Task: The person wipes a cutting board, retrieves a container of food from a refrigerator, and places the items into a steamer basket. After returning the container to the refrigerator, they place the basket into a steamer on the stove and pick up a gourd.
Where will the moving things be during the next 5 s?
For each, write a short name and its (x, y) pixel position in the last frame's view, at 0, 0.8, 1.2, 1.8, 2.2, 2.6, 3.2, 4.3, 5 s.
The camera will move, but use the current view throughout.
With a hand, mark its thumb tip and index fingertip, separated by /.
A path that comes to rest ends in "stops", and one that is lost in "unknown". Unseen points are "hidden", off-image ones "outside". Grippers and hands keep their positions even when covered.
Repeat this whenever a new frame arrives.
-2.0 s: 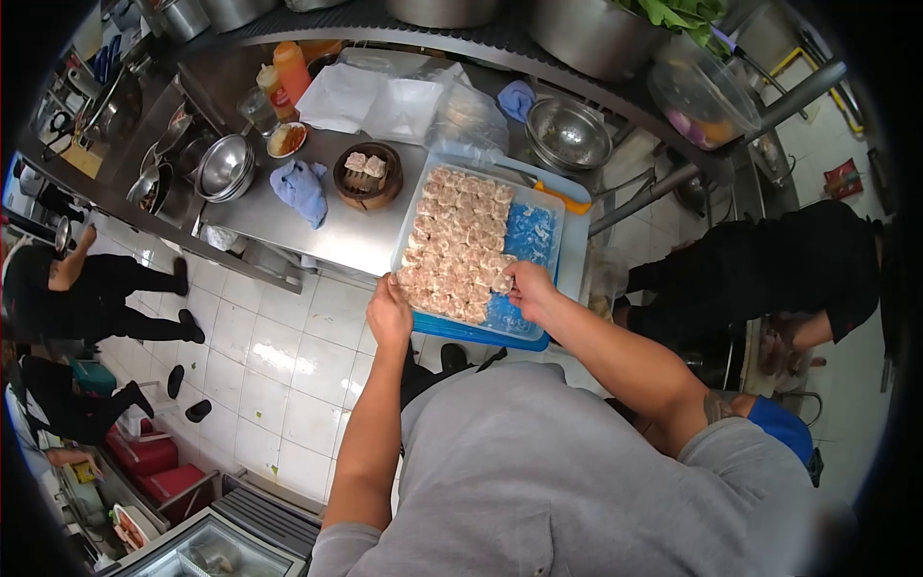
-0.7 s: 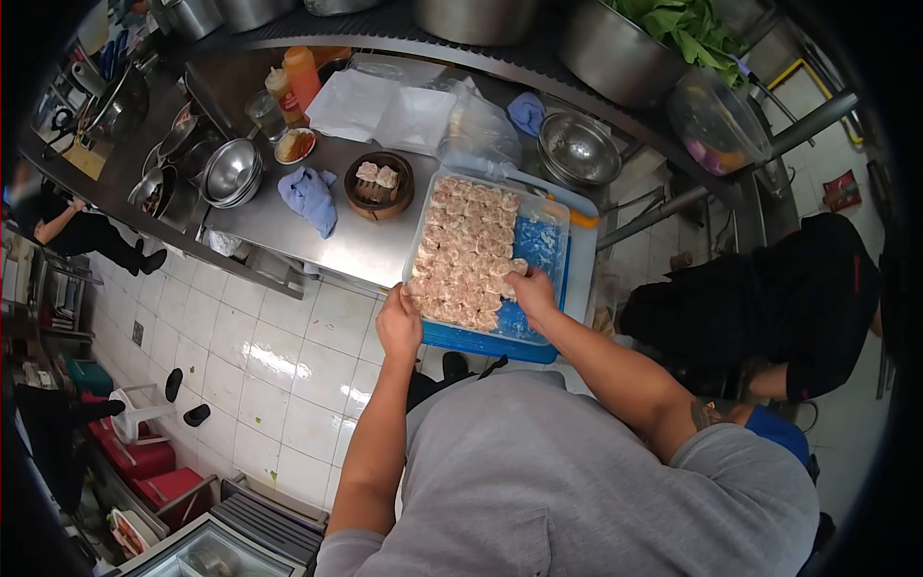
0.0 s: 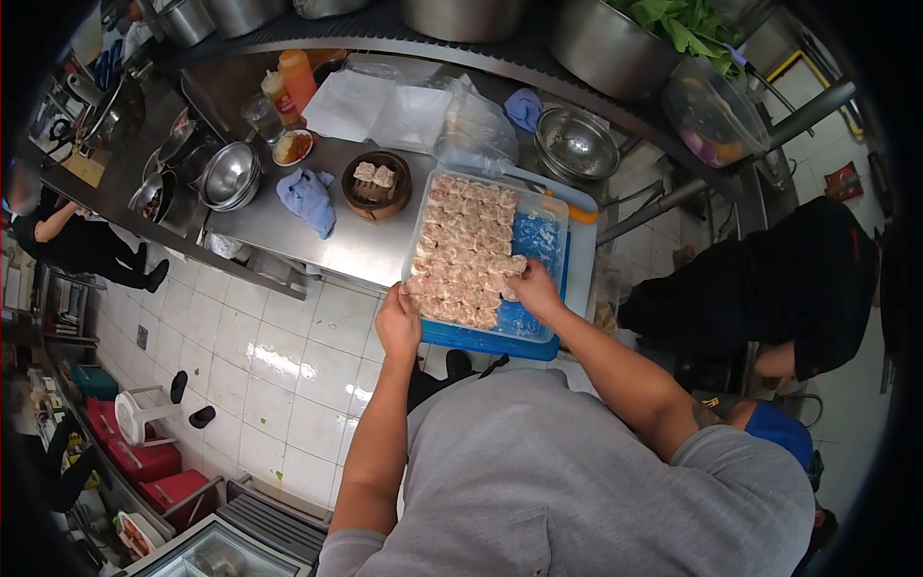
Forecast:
raw dumpling: (516, 264) (516, 264) (515, 267) (509, 272) (510, 270) (510, 270) (511, 272) (514, 280) (470, 291)
right hand: (507, 278)/(514, 263) (509, 308)/(518, 286) (517, 281)/(521, 256) (511, 286)/(518, 271) (514, 285)/(517, 266) (510, 281)/(515, 261) (513, 280)/(519, 265) (516, 286)/(517, 268) (481, 316)/(460, 270)

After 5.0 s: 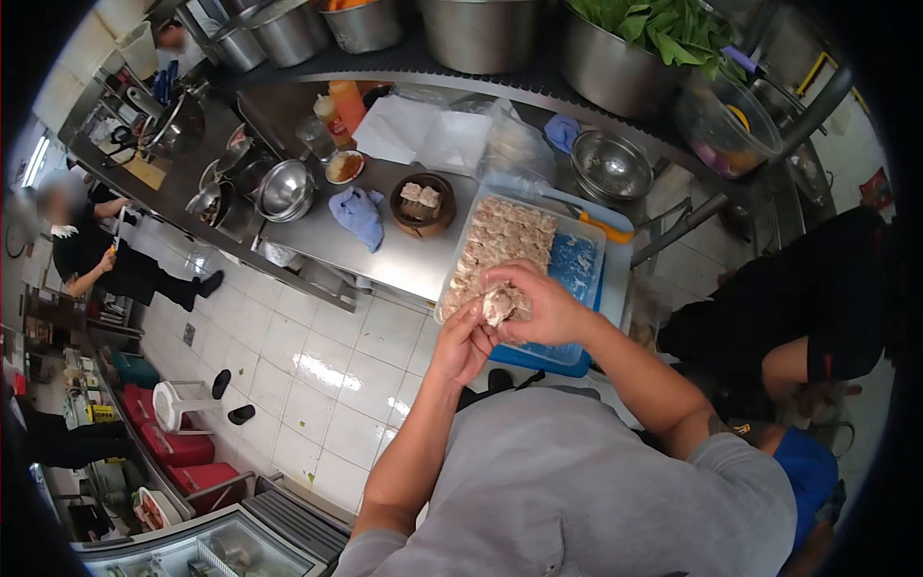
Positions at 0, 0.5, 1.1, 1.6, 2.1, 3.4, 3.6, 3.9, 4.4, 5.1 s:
clear plastic container of dumplings: (525, 260) (525, 260) (525, 260) (525, 260) (525, 260) (525, 260) (525, 260) (525, 260) (525, 260) (519, 287)
raw dumpling: (550, 323) (550, 323) (550, 323) (550, 323) (550, 322) (423, 212) stops
raw dumpling: (500, 304) (451, 325) (442, 326) (427, 302) (385, 190) (405, 203) stops
left hand: (479, 303)/(499, 294) (429, 331)/(452, 301) (445, 327)/(434, 305) (433, 304)/(427, 288) (393, 194)/(391, 185) (385, 214)/(380, 203) (382, 224)/(378, 213) (391, 223)/(394, 208) (420, 266)/(421, 257) (440, 291)/(442, 298)
right hand: (506, 326)/(488, 282) (444, 342)/(431, 307) (431, 347)/(404, 299) (436, 325)/(413, 272) (563, 316)/(557, 292) (420, 213)/(420, 201) (420, 211)/(417, 199) (417, 209)/(415, 197) (542, 297)/(557, 291) (576, 363)/(576, 360)

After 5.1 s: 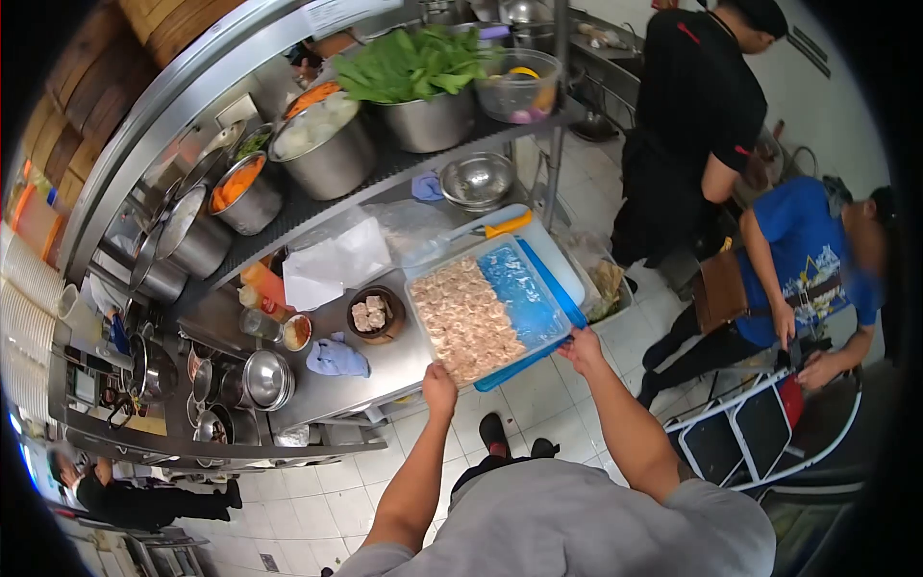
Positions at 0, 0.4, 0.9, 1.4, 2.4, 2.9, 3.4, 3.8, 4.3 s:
clear plastic container of dumplings: (486, 310) (494, 326) (488, 354) (486, 311) (479, 312) (480, 313) (490, 318) (526, 369) (730, 550)
blue plastic lid: (537, 343) (610, 302) (478, 284) (487, 306) (483, 311) (483, 313) (480, 315) (505, 354) (719, 533)
left hand: (437, 361)/(442, 366) (434, 371)/(444, 384) (384, 332)/(412, 332) (430, 356)/(424, 348) (436, 302)/(416, 285) (500, 263)/(482, 242) (427, 321)/(417, 319) (477, 382)/(485, 388) (742, 477)/(724, 469)
right hand: (571, 325)/(569, 324) (665, 294)/(662, 291) (578, 305)/(574, 298) (574, 329)/(557, 315) (554, 320)/(553, 335) (553, 317)/(548, 339) (542, 334)/(533, 340) (562, 421)/(556, 399) outside

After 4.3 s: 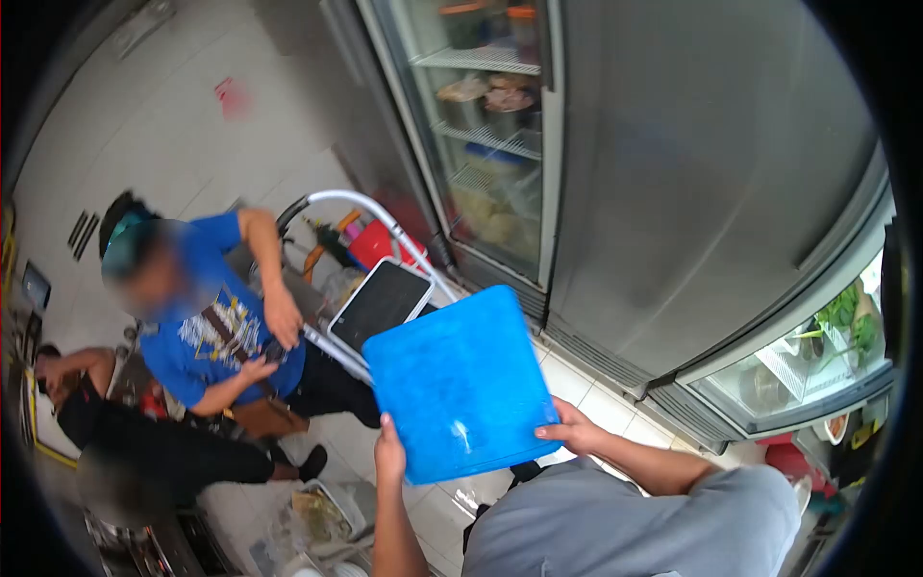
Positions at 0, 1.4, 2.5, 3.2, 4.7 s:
clear plastic container of dumplings: (461, 389) (515, 296) (483, 201) (485, 185) hidden
blue plastic lid: (460, 384) (516, 284) (480, 188) (483, 177) (481, 119)
glass refrigerator door: (483, 137) (368, 117) (342, 144) (340, 148) (374, 148)
left hand: (382, 416)/(391, 420) (312, 103)/(340, 89) (324, 106)/(335, 109) (308, 114)/(320, 120) (341, 108)/(360, 96)
right hand: (535, 437)/(522, 411) (550, 351)/(540, 343) (512, 238)/(503, 239) (511, 217)/(509, 212) (493, 170)/(498, 158)

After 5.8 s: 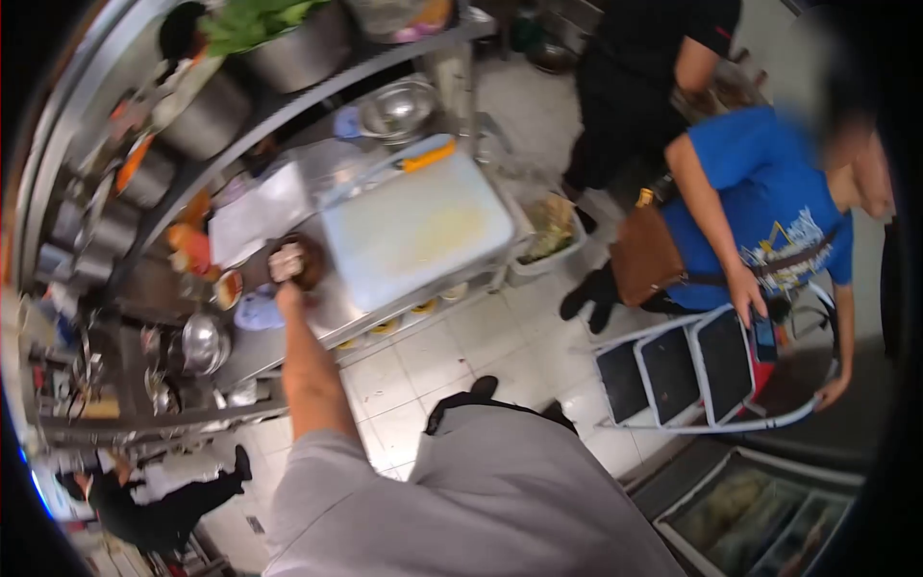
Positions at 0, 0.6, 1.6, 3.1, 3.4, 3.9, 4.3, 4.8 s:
bamboo steamer basket: (296, 263) (291, 278) (576, 146) (541, 115) (550, 115) (582, 97) (591, 74) (573, 36)
left hand: (285, 276)/(300, 283) (272, 282)/(271, 304) (557, 138)/(544, 148) (525, 113)/(525, 127) (539, 117)/(537, 132) (572, 98)/(569, 111) (581, 74)/(582, 86) (559, 33)/(554, 40)
right hand: (756, 576)/outside (630, 413)/(639, 405) (616, 212)/(616, 209) (633, 119)/(630, 112) (646, 102)/(641, 96) (701, 132)/(689, 132) (688, 91)/(682, 84) (654, 61)/(652, 68)

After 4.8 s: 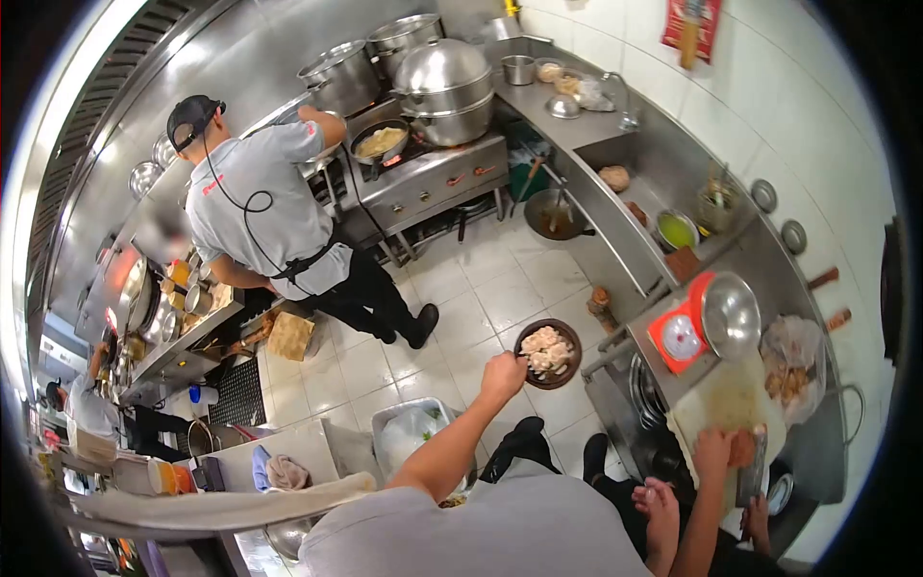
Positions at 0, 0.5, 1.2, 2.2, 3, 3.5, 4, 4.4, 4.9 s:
bamboo steamer basket: (548, 353) (584, 272) (583, 156) (564, 112) (546, 91) (554, 101) (589, 125) (586, 120) (495, 57)
domed metal steamer lid: (443, 69) (443, 69) (443, 69) (437, 27) (383, 30) stops
left hand: (521, 357)/(512, 365) (552, 255)/(539, 264) (543, 104)/(533, 111) (431, 4)/(430, 1) outside (504, 118)/(508, 124) (461, 181)/(466, 179) (462, 181)/(468, 183) (475, 192)/(474, 201)
right hand: (651, 488)/(649, 477) (626, 287)/(625, 281) (609, 154)/(614, 161) (582, 110)/(583, 116) (561, 84)/(566, 90) (570, 94)/(571, 99) (603, 114)/(606, 118) (600, 108)/(602, 114) (511, 48)/(516, 50)

